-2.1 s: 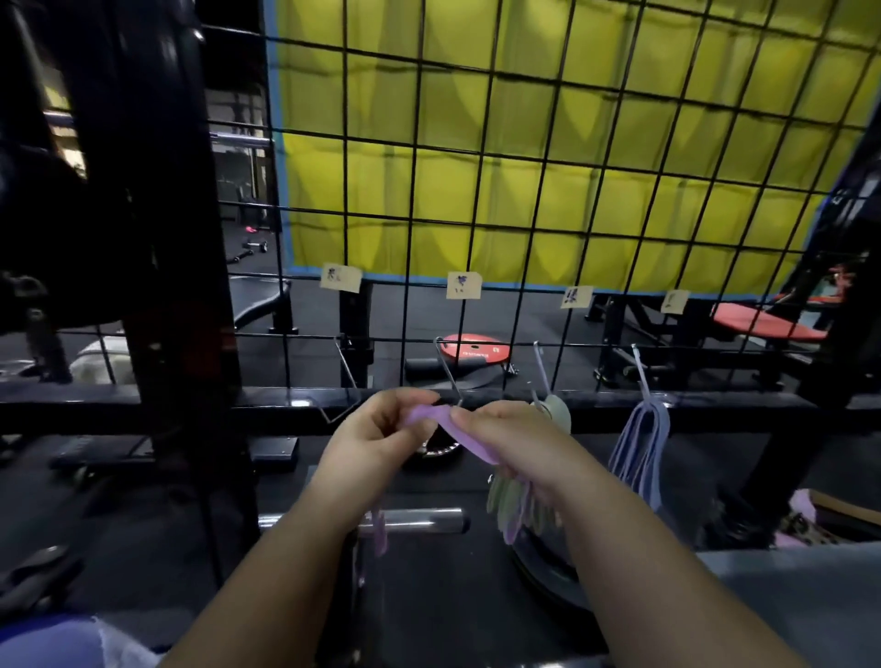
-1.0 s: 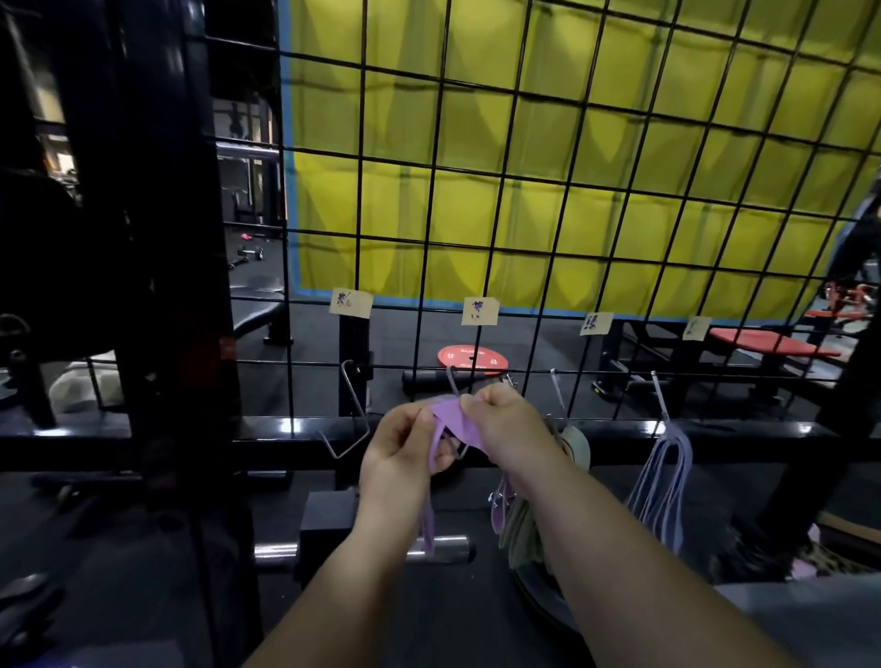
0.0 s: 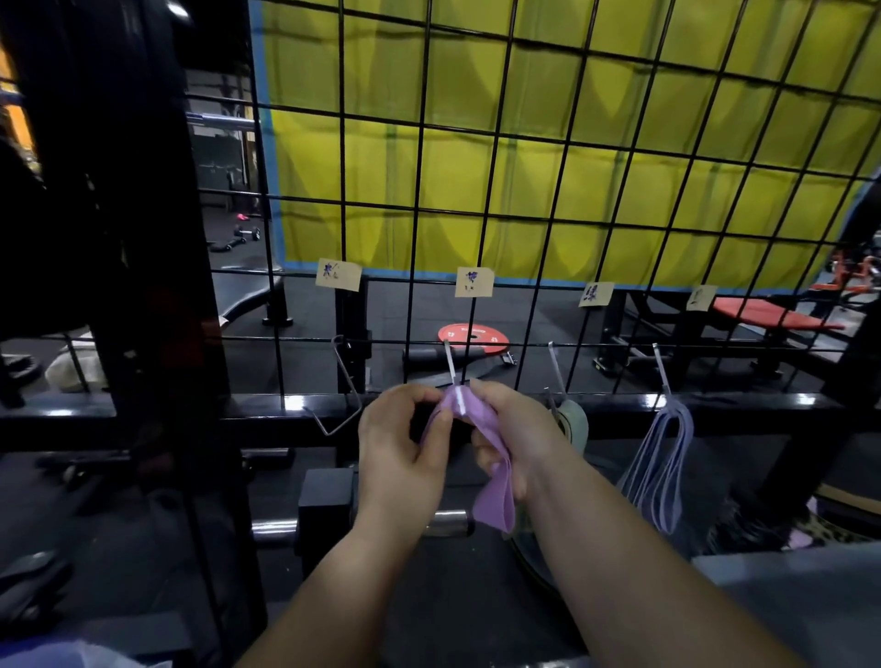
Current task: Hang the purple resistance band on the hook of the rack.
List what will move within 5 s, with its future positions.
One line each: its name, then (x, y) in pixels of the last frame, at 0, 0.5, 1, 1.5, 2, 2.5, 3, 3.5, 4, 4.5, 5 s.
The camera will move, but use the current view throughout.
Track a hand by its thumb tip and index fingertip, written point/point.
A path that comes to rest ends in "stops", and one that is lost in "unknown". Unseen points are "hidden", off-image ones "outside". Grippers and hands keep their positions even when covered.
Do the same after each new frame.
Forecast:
purple resistance band: (482, 441) (478, 430) (474, 444) (465, 469) (465, 469) (468, 483) (462, 485) (461, 480) (461, 480) (462, 482) (449, 481)
left hand: (446, 405)/(452, 396) (455, 402)/(451, 422) (436, 407)/(447, 387) (450, 426)/(457, 398) (451, 428)/(460, 401) (440, 420)/(463, 418) (474, 460)/(461, 436) (454, 508)/(463, 525) (464, 533)/(464, 558) (462, 542)/(468, 561) (467, 572)/(477, 608)
right hand: (466, 389)/(451, 409) (461, 378)/(463, 397) (461, 396)/(452, 416) (468, 408)/(460, 434) (466, 418)/(456, 438) (471, 433)/(452, 448) (469, 495)/(450, 505) (471, 530)/(464, 558) (472, 537)/(467, 564) (474, 542)/(469, 572) (493, 559)/(489, 604)

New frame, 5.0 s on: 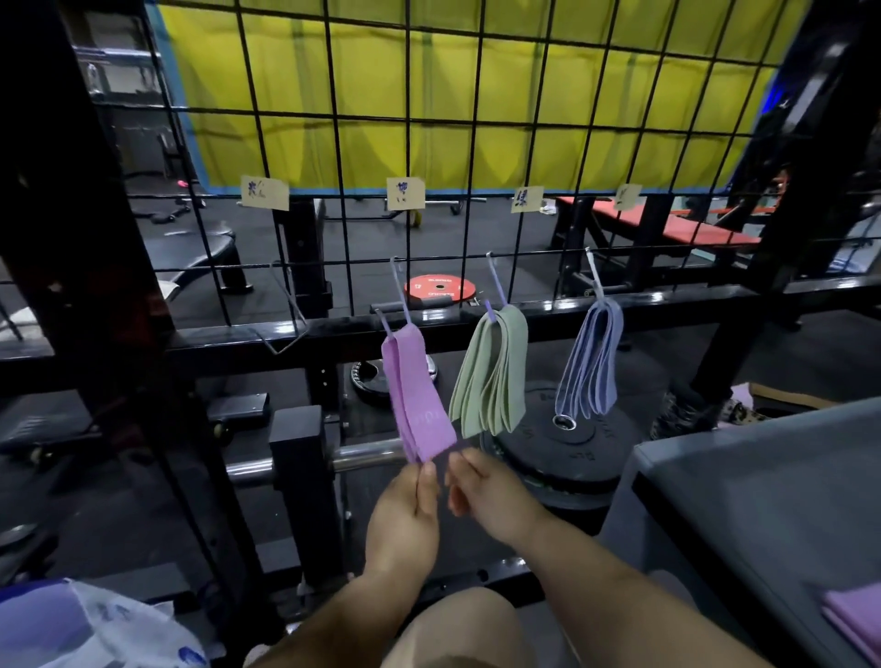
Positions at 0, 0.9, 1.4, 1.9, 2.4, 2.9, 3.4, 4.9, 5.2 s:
purple resistance band: (856, 613) (856, 613) (869, 612) (822, 623) (711, 528) (613, 445) (505, 408) (426, 340) (436, 349)
left hand: (426, 463)/(438, 493) (790, 543)/(770, 571) (820, 591)/(818, 607) (856, 605)/(869, 552) (815, 525)/(796, 481) (662, 433)/(637, 408) (494, 365)/(492, 342) (366, 312)/(373, 311) (361, 320)/(370, 319)
right hand: (450, 452)/(448, 488) (843, 538)/(847, 566) (851, 597)/(870, 623) outside (795, 475)/(806, 497) (660, 394)/(674, 417) (504, 341)/(509, 359) (411, 296)/(407, 306) (417, 308)/(416, 314)

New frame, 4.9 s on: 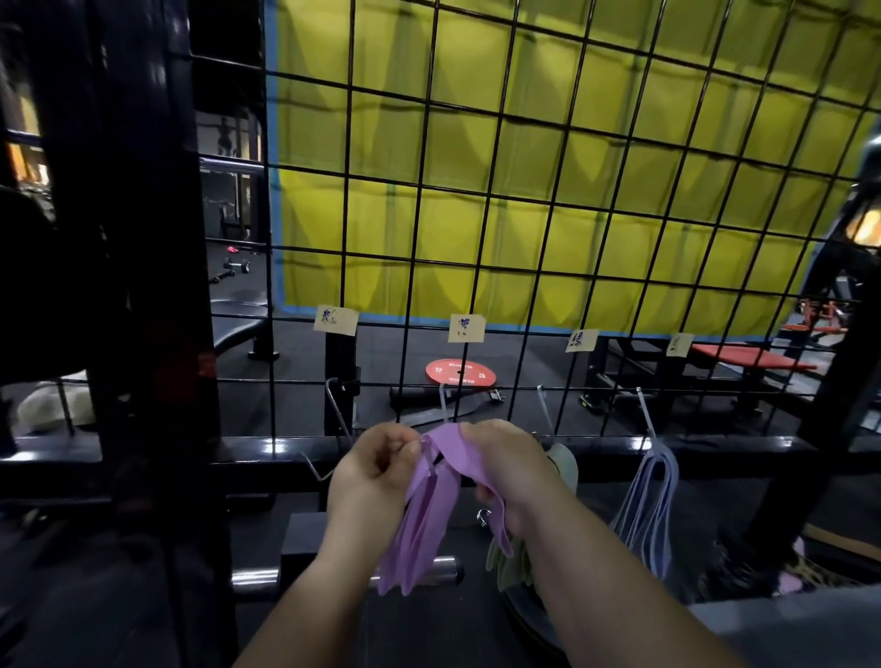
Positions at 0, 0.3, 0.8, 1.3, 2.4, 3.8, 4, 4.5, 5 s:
purple resistance band: (458, 455) (469, 465) (469, 479) (477, 492) (488, 508) (462, 543) (459, 544) (445, 538) (446, 543)
left hand: (414, 443)/(423, 444) (410, 452)/(420, 455) (431, 466)/(436, 451) (394, 473)/(428, 446) (441, 448)/(456, 450) (444, 476)/(451, 452) (434, 459)/(452, 456) (434, 454)/(445, 452) (421, 456)/(433, 459)
right hand: (461, 428)/(455, 437) (467, 444)/(467, 452) (461, 449)/(454, 460) (469, 462)/(457, 475) (473, 478)/(472, 488) (474, 487)/(447, 507) (477, 488)/(455, 507) (468, 462)/(440, 482) (450, 470)/(429, 485)

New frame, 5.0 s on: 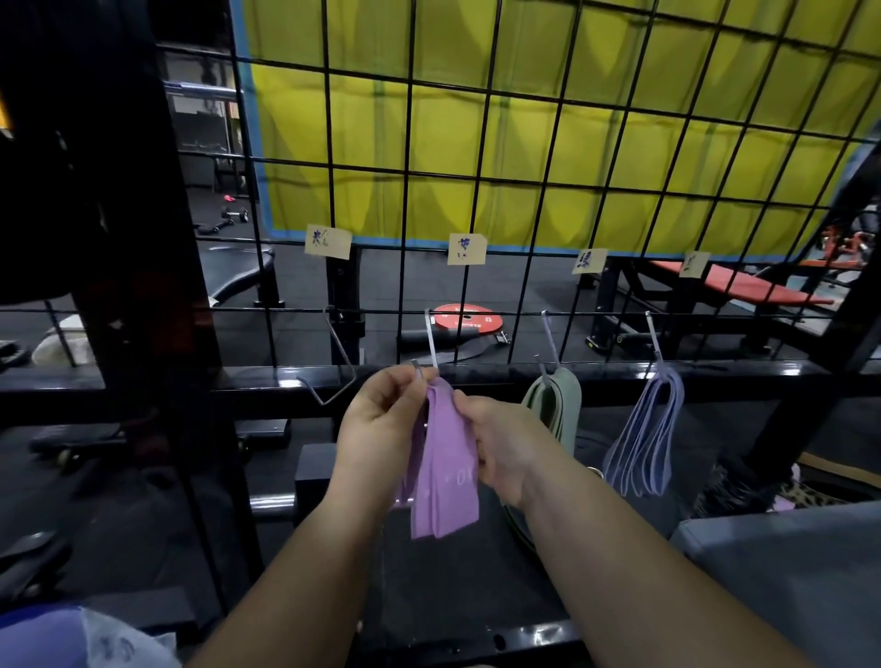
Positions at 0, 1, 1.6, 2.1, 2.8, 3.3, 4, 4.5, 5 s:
purple resistance band: (447, 459) (468, 450) (465, 445) (465, 445) (459, 458) (462, 462) (475, 456) stops
left hand: (422, 380)/(433, 381) (428, 367)/(452, 376) (441, 408)/(464, 381) (439, 399)/(453, 373) (444, 399)/(460, 382) (440, 394)/(466, 378) (437, 371)/(455, 388) (440, 376)/(459, 387) (439, 366)/(456, 375)
right hand: (452, 395)/(431, 410) (465, 397)/(451, 417) (459, 367)/(449, 388) (459, 369)/(456, 392) (455, 369)/(452, 397) (464, 375)/(446, 396) (474, 368)/(443, 393) (474, 387)/(455, 413) (474, 392)/(456, 412)

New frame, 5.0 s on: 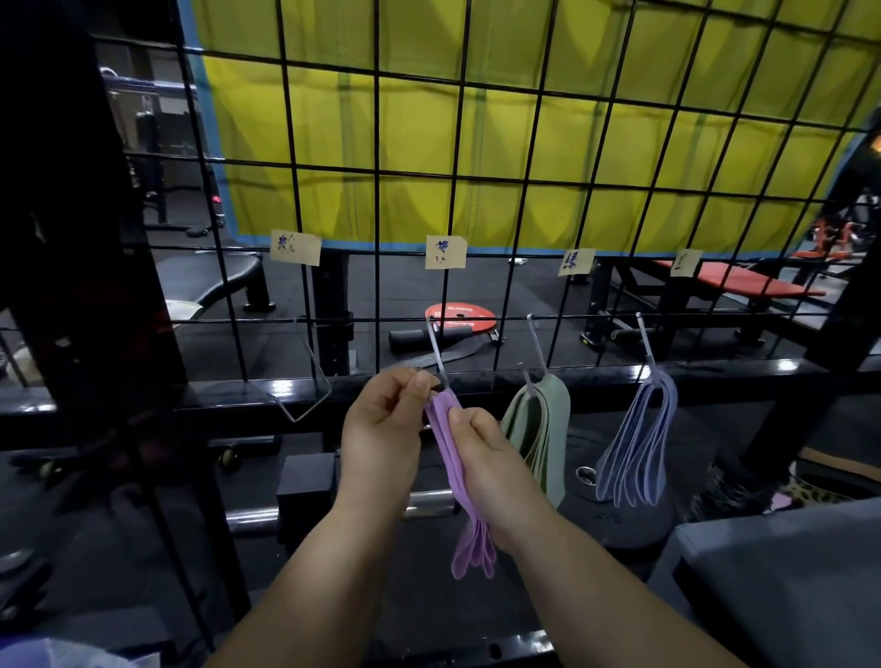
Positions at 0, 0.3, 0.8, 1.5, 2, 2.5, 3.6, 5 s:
purple resistance band: (456, 471) (447, 476) (443, 489) (447, 488) (442, 491) (430, 453) stops
left hand: (418, 378)/(435, 387) (412, 384)/(426, 385) (450, 444)/(429, 431) (447, 502)/(452, 531) (437, 525)/(442, 539) (475, 556)/(485, 592) outside outside
right hand: (456, 404)/(438, 425) (451, 429)/(431, 447) (447, 479)/(431, 495) (455, 519)/(458, 561) (457, 521)/(450, 556) (518, 550)/(516, 604) outside outside

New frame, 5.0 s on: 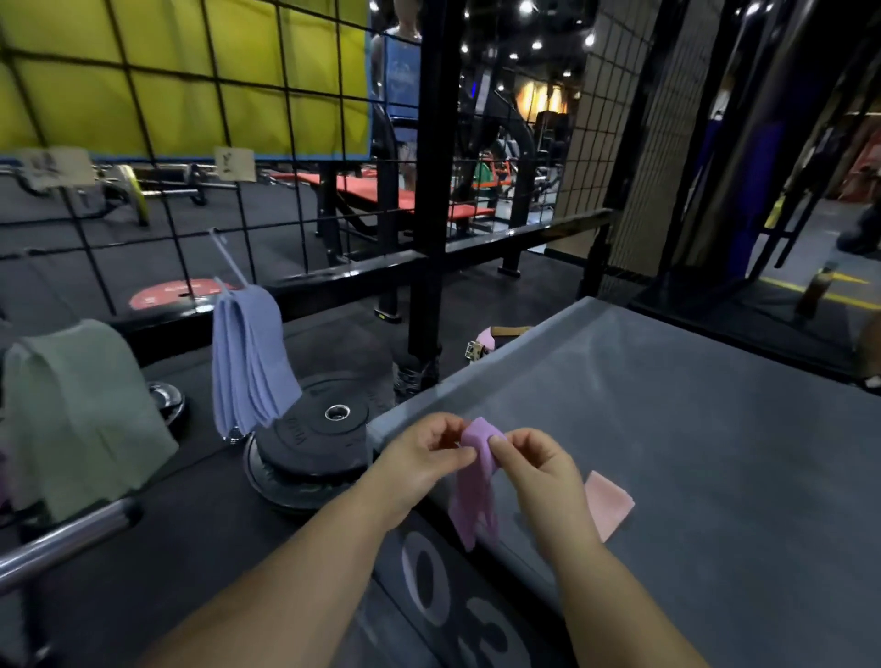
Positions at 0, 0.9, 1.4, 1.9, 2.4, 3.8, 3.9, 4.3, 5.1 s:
purple resistance band: (476, 475) outside hidden outside outside outside outside outside outside
left hand: (479, 453)/(477, 442) (9, 422)/outside outside outside outside outside outside outside outside
right hand: (492, 441)/(495, 461) outside/(73, 427) outside outside outside outside outside outside outside

